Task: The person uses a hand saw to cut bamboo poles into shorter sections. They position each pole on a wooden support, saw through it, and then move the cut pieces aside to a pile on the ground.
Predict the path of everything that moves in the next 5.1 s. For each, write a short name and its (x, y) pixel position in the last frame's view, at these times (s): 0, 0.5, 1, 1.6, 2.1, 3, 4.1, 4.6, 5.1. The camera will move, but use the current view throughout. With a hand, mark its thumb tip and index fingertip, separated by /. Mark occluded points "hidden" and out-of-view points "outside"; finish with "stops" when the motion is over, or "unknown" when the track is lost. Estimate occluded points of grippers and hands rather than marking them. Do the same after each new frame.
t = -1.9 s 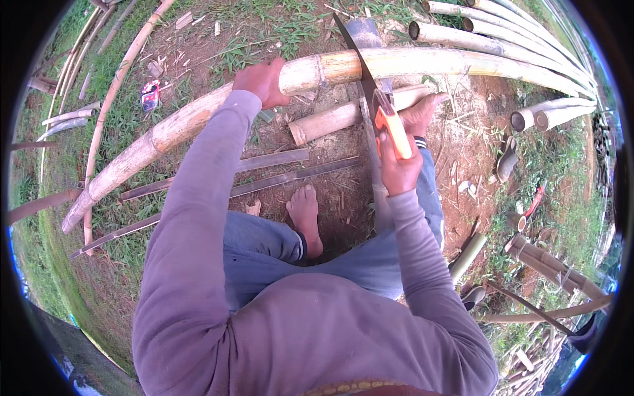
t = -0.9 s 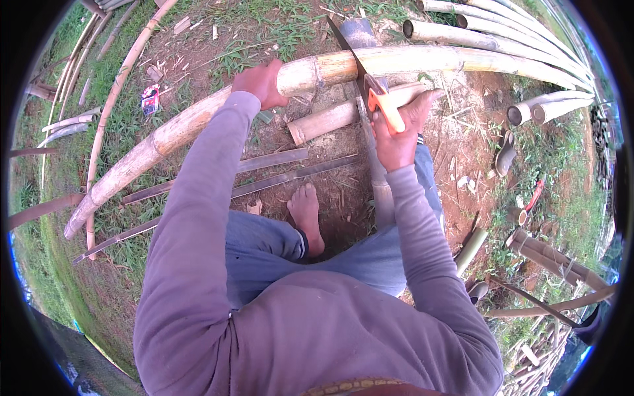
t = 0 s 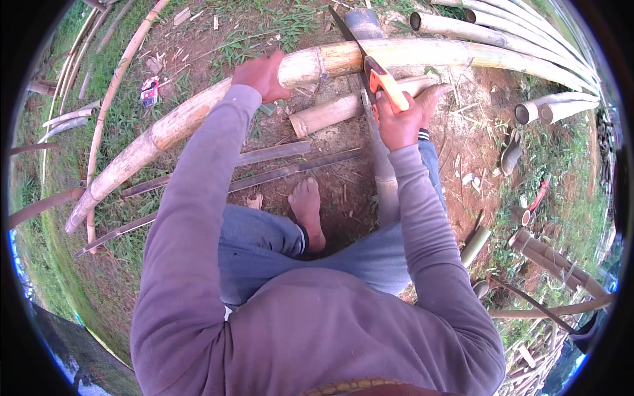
hand saw with orange handle: (369, 64) (369, 85) (379, 120) (373, 105) (371, 114) (367, 103) (362, 149) (337, 180) (337, 180)
long yellowish bamboo pole: (436, 52) (431, 61) (438, 58) (435, 56) (434, 54) (440, 57) (476, 71) stops
thick mottled bamboo section: (181, 121) (178, 143) (188, 132) (177, 142) (173, 145) (169, 149) (159, 152) (123, 266) (135, 377)
left hand: (283, 94)/(276, 62) (283, 112)/(276, 79) (284, 105)/(282, 64) (285, 107)/(283, 69) (283, 105)/(282, 70) (283, 104)/(285, 71) (271, 104)/(274, 72) (198, 184)/(137, 158) (110, 228)/(114, 199)
right hand: (379, 111)/(383, 112) (380, 124)/(385, 123) (389, 175)/(397, 170) (385, 155)/(392, 155) (383, 164)/(393, 162) (374, 153)/(384, 152) (361, 210)/(375, 197) (385, 114)/(385, 90) (451, 125)/(423, 87)

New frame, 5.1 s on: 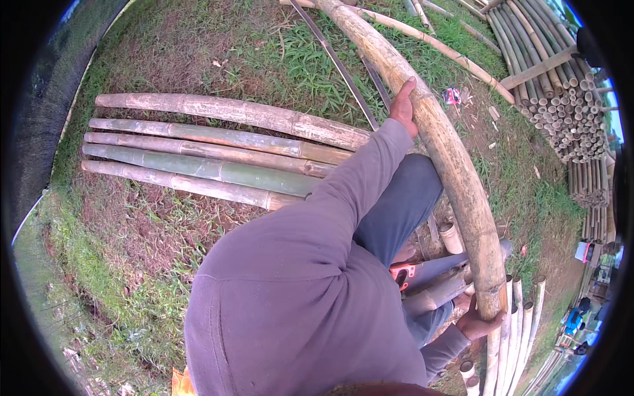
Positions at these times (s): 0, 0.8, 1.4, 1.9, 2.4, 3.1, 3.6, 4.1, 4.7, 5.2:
long yellowish bamboo pole: (493, 356) (493, 356) (493, 356) (493, 356) (493, 356) (493, 356) (512, 340) (482, 254) (492, 231) (452, 179)
thick mottled bamboo section: (441, 139) (287, 96) (231, 124) (240, 125) (217, 118) stops
left hand: (412, 77)/(421, 81) (241, 77)/(246, 93) (272, 120)/(255, 101) (325, 159)/(334, 127) (358, 157)/(354, 143) (461, 201)/(476, 190) (470, 256)/(491, 253) (400, 47)/(412, 29) (458, 237)/(477, 228) (397, 108)/(417, 99)
right hand: (507, 313)/(505, 299) (484, 146)/(474, 146) (458, 217)/(462, 216) (404, 292)/(405, 294) (400, 291)/(400, 294) (400, 275)/(400, 276) (400, 273)/(398, 274) (394, 271)/(392, 273) (397, 279)/(395, 280) (399, 278)/(398, 278)

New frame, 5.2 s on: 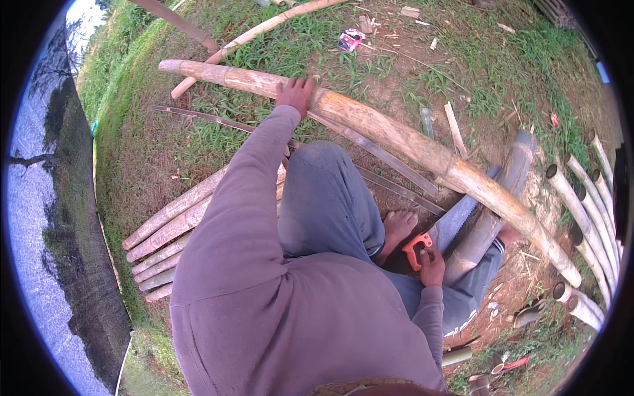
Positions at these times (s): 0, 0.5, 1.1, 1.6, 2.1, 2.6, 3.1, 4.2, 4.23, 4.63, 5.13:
hand saw with orange handle: (447, 227) (446, 227) (460, 218) (460, 218) (460, 218) (460, 218) (460, 218) (460, 218) (460, 218) (432, 227) (450, 254)
long yellowish bamboo pole: (386, 131) (360, 114) (360, 114) (360, 114) (360, 114) (360, 114) (360, 114) (431, 159) (433, 159) (454, 168) (453, 163)
long thin bamboo strip: (293, 143) (293, 143) (326, 150) (304, 139) (288, 120) (282, 102) (275, 103) (355, 112) (356, 112) (382, 120) (376, 118)
left hand: (303, 103)/(312, 80) (339, 152)/(345, 134) (326, 147)/(331, 137) (338, 156)/(344, 146) (327, 144)/(336, 136) (302, 122)/(314, 114) (301, 118)/(311, 112) (427, 156)/(434, 146) (427, 157)/(433, 148) (426, 148)/(433, 139) (428, 146)/(433, 137)
right hand: (423, 251)/(426, 250) (413, 236)/(417, 233) (423, 217)/(436, 201) (423, 214)/(436, 195) (427, 208)/(434, 193) (416, 207)/(427, 189) (425, 199)/(431, 181) (439, 174)/(448, 165) (441, 180)/(450, 173) (388, 253)/(398, 255) (417, 278)/(426, 278)

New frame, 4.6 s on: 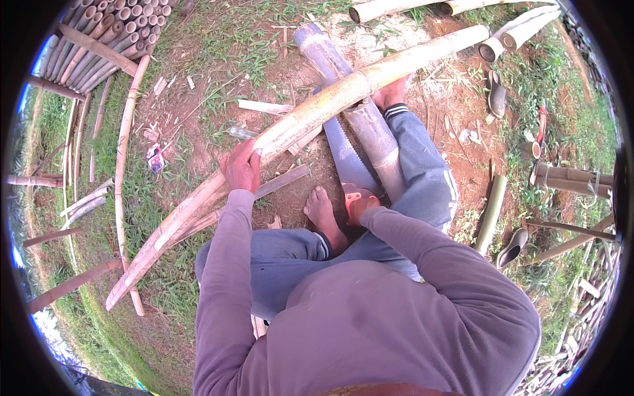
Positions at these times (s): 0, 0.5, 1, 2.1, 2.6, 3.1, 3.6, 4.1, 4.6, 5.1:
hand saw with orange handle: (349, 168) (365, 176) (410, 191) (320, 119) (316, 120) (310, 117) (331, 112) (323, 99) (330, 108) (333, 110)
long yellowish bamboo pole: (292, 129) (286, 129) (272, 141) (257, 153) (256, 153) (249, 155) (263, 150) stops
long thin bamboo strip: (213, 186) (208, 195) (198, 208) (194, 210) (188, 227) (189, 264) stops
left hand: (258, 153)/(253, 141) (258, 149)/(253, 139) (262, 145)/(255, 135) (268, 141)/(263, 132) (262, 151)/(256, 140) (224, 192)/(205, 165) (241, 186)/(227, 162) stops
right hand: (348, 224)/(358, 213) (366, 226)/(376, 212) (441, 254)/(448, 242) (339, 162)/(344, 162) (334, 149)/(339, 149) (329, 147)/(334, 129) (350, 146)/(354, 130) (337, 123)/(339, 108) (350, 138)/(353, 120) (353, 140)/(355, 124)

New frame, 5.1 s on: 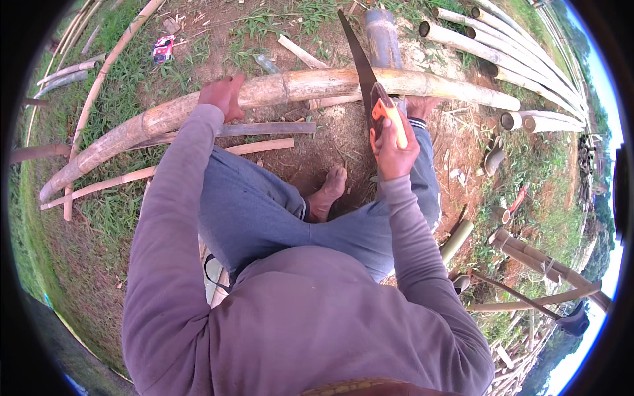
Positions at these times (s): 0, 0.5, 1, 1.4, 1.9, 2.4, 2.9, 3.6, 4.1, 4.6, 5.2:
hand saw with orange handle: (371, 87) (370, 91) (371, 109) (382, 162) (369, 93) (367, 78) (368, 81) (370, 122) (364, 86) (383, 152) (375, 117)
long yellowish bamboo pole: (284, 87) (282, 89) (281, 88) (282, 88) (283, 86) (286, 86) (286, 84) (281, 86) (287, 84) (295, 82) (298, 81)
left hand: (238, 114)/(240, 80) (237, 117)/(238, 83) (235, 118)/(239, 84) (233, 116)/(240, 82) (270, 107)/(269, 74) (272, 106)/(270, 77) (271, 104)/(271, 74) (266, 105)/(268, 73) (284, 103)/(288, 67) (291, 102)/(289, 77) (293, 100)/(292, 76)
right hand: (386, 119)/(390, 108) (384, 135)/(390, 123) (382, 142)/(389, 130) (392, 224)/(401, 205) (378, 132)/(395, 113) (376, 104)/(386, 95) (378, 121)/(384, 112) (378, 170)/(387, 157) (369, 121)/(377, 111) (398, 203)/(407, 185) (387, 155)/(393, 142)

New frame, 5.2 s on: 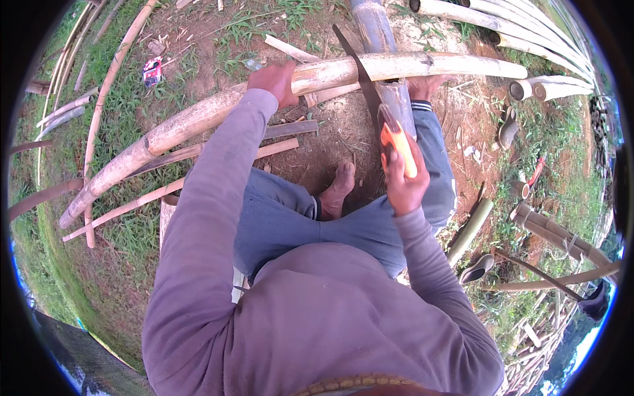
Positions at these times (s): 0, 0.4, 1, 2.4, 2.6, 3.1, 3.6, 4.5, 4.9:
hand saw with orange handle: (376, 109) (385, 143) (372, 101) (378, 114) (380, 115) (365, 93) (372, 95) (371, 76) (376, 93)
left hand: (291, 99)/(286, 75) (288, 104)/(281, 79) (293, 104)/(290, 75) (288, 101)/(284, 68) (293, 103)/(289, 69) (288, 103)/(284, 68) (288, 100)/(284, 70) (291, 96)/(287, 63) (289, 95)/(283, 60)
right hand: (393, 149)/(399, 133) (403, 191)/(413, 170) (384, 138)/(394, 124) (397, 155)/(401, 138) (396, 161)/(403, 144) (370, 126)/(383, 111) (380, 133)/(387, 121) (375, 109)/(385, 97) (376, 125)/(387, 111)

